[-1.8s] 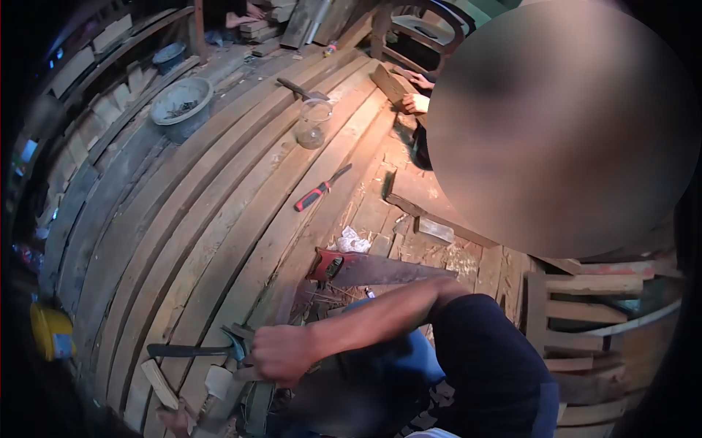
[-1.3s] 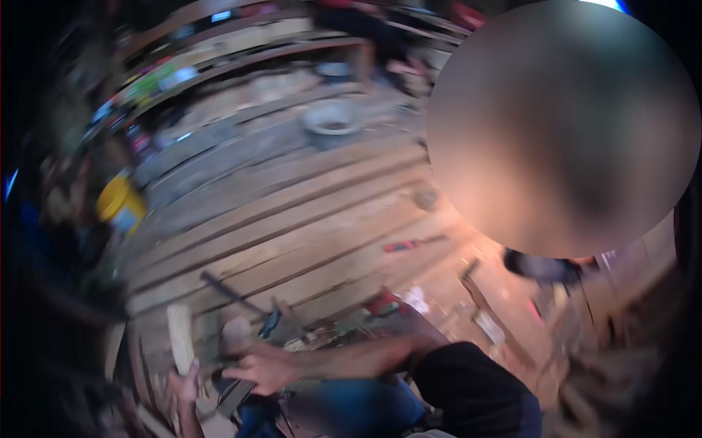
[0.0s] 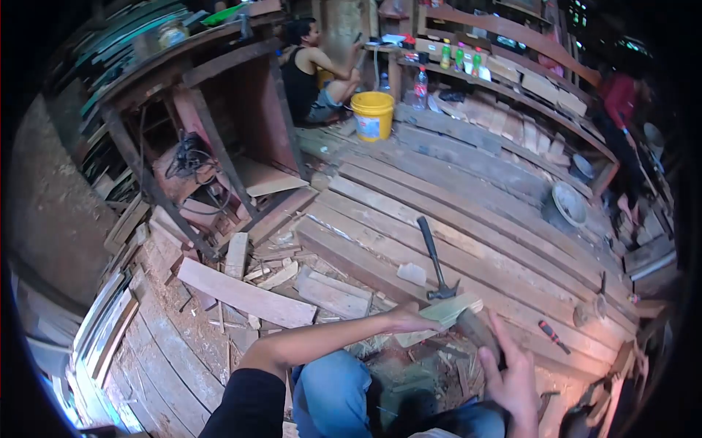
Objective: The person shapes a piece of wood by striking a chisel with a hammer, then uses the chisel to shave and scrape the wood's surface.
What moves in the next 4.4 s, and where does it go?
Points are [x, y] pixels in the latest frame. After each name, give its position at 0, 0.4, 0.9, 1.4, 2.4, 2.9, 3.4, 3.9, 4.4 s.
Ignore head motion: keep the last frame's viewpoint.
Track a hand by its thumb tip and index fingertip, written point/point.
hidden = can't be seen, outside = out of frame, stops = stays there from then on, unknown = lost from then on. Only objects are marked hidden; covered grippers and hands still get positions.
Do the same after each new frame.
pale wood block: [441, 318] [453, 337] [455, 333] [483, 320] [478, 322] stops
dark narrow sanding stick: [479, 334] [505, 360] [489, 353] [489, 345] [486, 339] [482, 337] [475, 333] [475, 332] [498, 326]
left hand: [441, 331]/[427, 313] [441, 354]/[435, 333] [446, 357]/[437, 324] [465, 351]/[466, 313] [463, 321]/[461, 321] [463, 319]/[463, 320] [457, 323]/[453, 325] [452, 325]/[450, 325] [463, 327]/[456, 323]
right hand: [483, 353]/[495, 317] [503, 368]/[519, 344] [484, 364]/[495, 342] [487, 356]/[495, 338] [485, 349]/[490, 330] [481, 348]/[485, 329] [482, 341]/[488, 323] [475, 347]/[480, 325] [496, 338]/[500, 322]

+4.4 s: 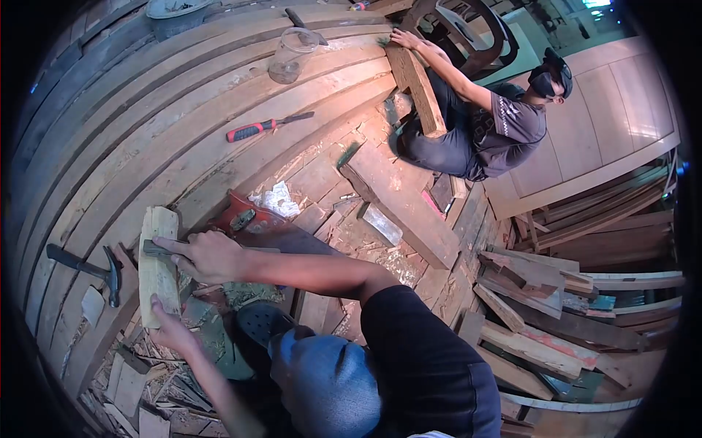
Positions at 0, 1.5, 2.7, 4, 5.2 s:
pale wood block: [158, 266] [162, 265] [175, 267] [184, 263] [186, 264]
dark narrow sanding stick: [163, 250] [163, 215] [197, 214] [204, 239] [179, 237]
left hand: [151, 298]/[149, 293] [167, 289]/[157, 280] [201, 281]/[162, 275] [205, 302]/[175, 274] [187, 285]/[176, 282]
right hand: [179, 262]/[160, 240] [177, 231]/[157, 212] [205, 221]/[189, 198] [211, 251]/[196, 224] [193, 249]/[178, 234]

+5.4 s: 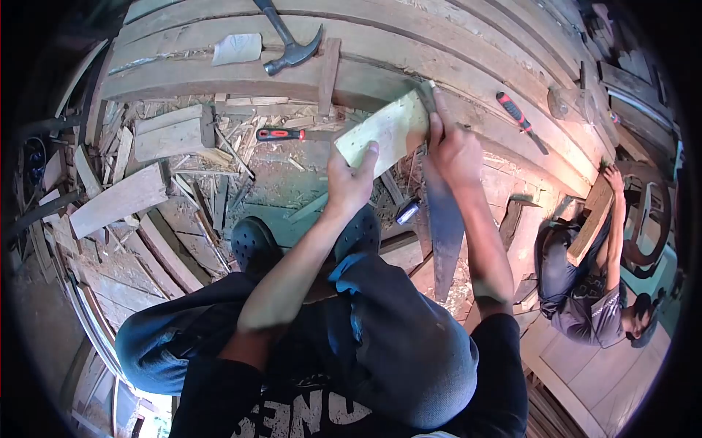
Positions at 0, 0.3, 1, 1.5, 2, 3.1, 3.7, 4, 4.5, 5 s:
pale wood block: [386, 130] [392, 127] [385, 127] [387, 123] [389, 119] [412, 124] [413, 121] [412, 124] [415, 126] [415, 130]
dark narrow sanding stick: [429, 104] [422, 123] [442, 116] [447, 115] [421, 133] [462, 126] [420, 130] [429, 131] [429, 129] [440, 129]
left hand: [372, 143]/[358, 129] [372, 142]/[358, 128] [368, 138]/[353, 126] [366, 131]/[349, 118] [368, 131]/[350, 113] [380, 141]/[385, 113] [378, 142]/[378, 115] [378, 141]/[376, 116] [375, 145]/[375, 121] [372, 149]/[374, 124]
right hand: [425, 126]/[425, 101] [427, 132]/[426, 109] [429, 144]/[430, 122] [442, 130]/[449, 107] [430, 152]/[440, 123] [453, 152]/[459, 126] [434, 154]/[439, 121] [441, 148]/[450, 115] [448, 150]/[452, 120] [448, 146]/[452, 115]

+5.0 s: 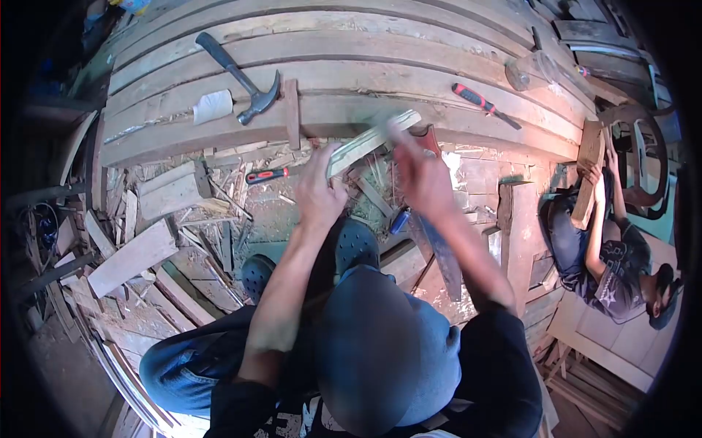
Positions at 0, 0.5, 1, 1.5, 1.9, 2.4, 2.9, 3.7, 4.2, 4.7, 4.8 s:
pale wood block: [371, 141] [382, 141] [399, 134] [369, 123] [357, 125] [350, 126] [347, 128] [335, 124] stops
dark narrow sanding stick: [392, 134] [417, 139] [414, 156] [384, 151] [370, 155] [336, 159] [370, 155] [373, 125] [333, 144] [360, 99] [365, 98]
left hand: [338, 167]/[333, 145] [339, 175]/[344, 143] [358, 157]/[379, 129] [354, 144]/[345, 115] [333, 159]/[325, 135] [316, 141]/[323, 140] [316, 140]/[327, 143] [298, 140]/[310, 143] [299, 148]/[309, 153] stops
right hand: [403, 146]/[399, 118] [416, 161]/[416, 133] [404, 172]/[422, 134] [373, 170]/[391, 131] [356, 175]/[374, 134] [344, 181]/[345, 150] [374, 174]/[372, 142] [383, 145]/[377, 114] [351, 165]/[335, 136] [371, 131]/[354, 99] [374, 131]/[357, 99]

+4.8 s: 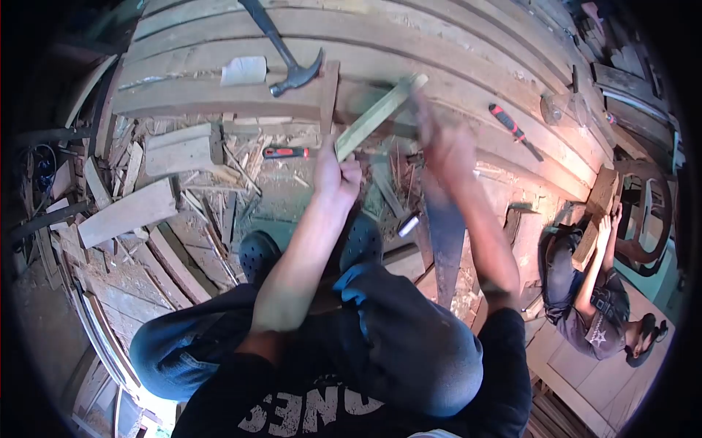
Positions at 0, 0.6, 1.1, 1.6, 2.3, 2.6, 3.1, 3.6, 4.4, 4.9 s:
pale wood block: [380, 115] [378, 116] [378, 116] [378, 116] [376, 119] [378, 120] [385, 129] stops
dark narrow sanding stick: [415, 101] [389, 107] [386, 108] [383, 129] [397, 104] [418, 88] [405, 130] [395, 150] [397, 142] [400, 128]
left hand: [333, 132]/[343, 137] [334, 133]/[342, 137] [333, 134]/[341, 137] [333, 135]/[342, 145] [333, 137]/[341, 144] [332, 134]/[342, 142] [340, 137]/[347, 144] [353, 136]/[340, 141] stops
right hand: [415, 135]/[407, 99] [415, 114]/[408, 86] [411, 119]/[404, 92] [391, 168]/[380, 141] [413, 122]/[407, 95] [421, 108]/[417, 82] [423, 139]/[419, 109] [424, 159]/[415, 132] [422, 163]/[413, 134] [424, 137]/[419, 109]

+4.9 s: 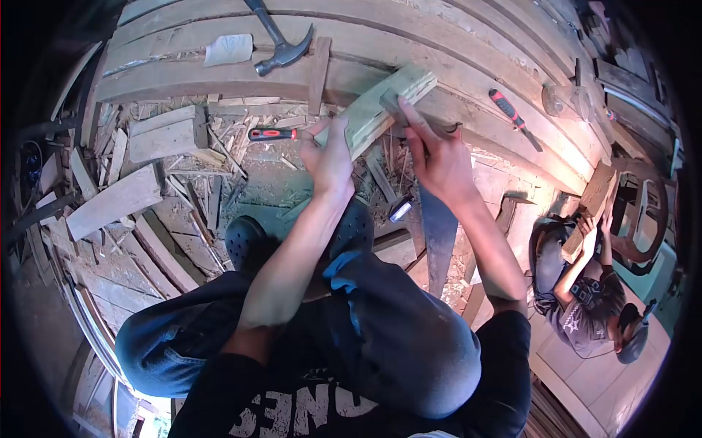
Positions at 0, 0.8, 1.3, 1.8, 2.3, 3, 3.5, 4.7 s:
pale wood block: [378, 111] [376, 113] [376, 111] [375, 110] [374, 101] [374, 104] [372, 106] [405, 70]
dark narrow sanding stick: [396, 111] [425, 122] [412, 143] [364, 173] [381, 170] stops
chisel with red and black handle: [512, 117] [512, 117] [512, 117] [512, 117] [512, 116] [493, 76] [484, 102] [498, 106]
left hand: [344, 117]/[331, 123] [348, 121]/[331, 118] [337, 116]/[324, 115] [328, 112]/[319, 114] [327, 103]/[323, 114] [336, 104]/[319, 106] [342, 111]/[324, 112] [399, 87]/[394, 46]
right hand: [421, 121]/[417, 90] [432, 139]/[437, 112] [410, 164]/[423, 134] [372, 187]/[382, 165] [490, 100]/[505, 94] [519, 30]/[524, 46] [506, 76]/[514, 89] [526, 90]/[528, 101]

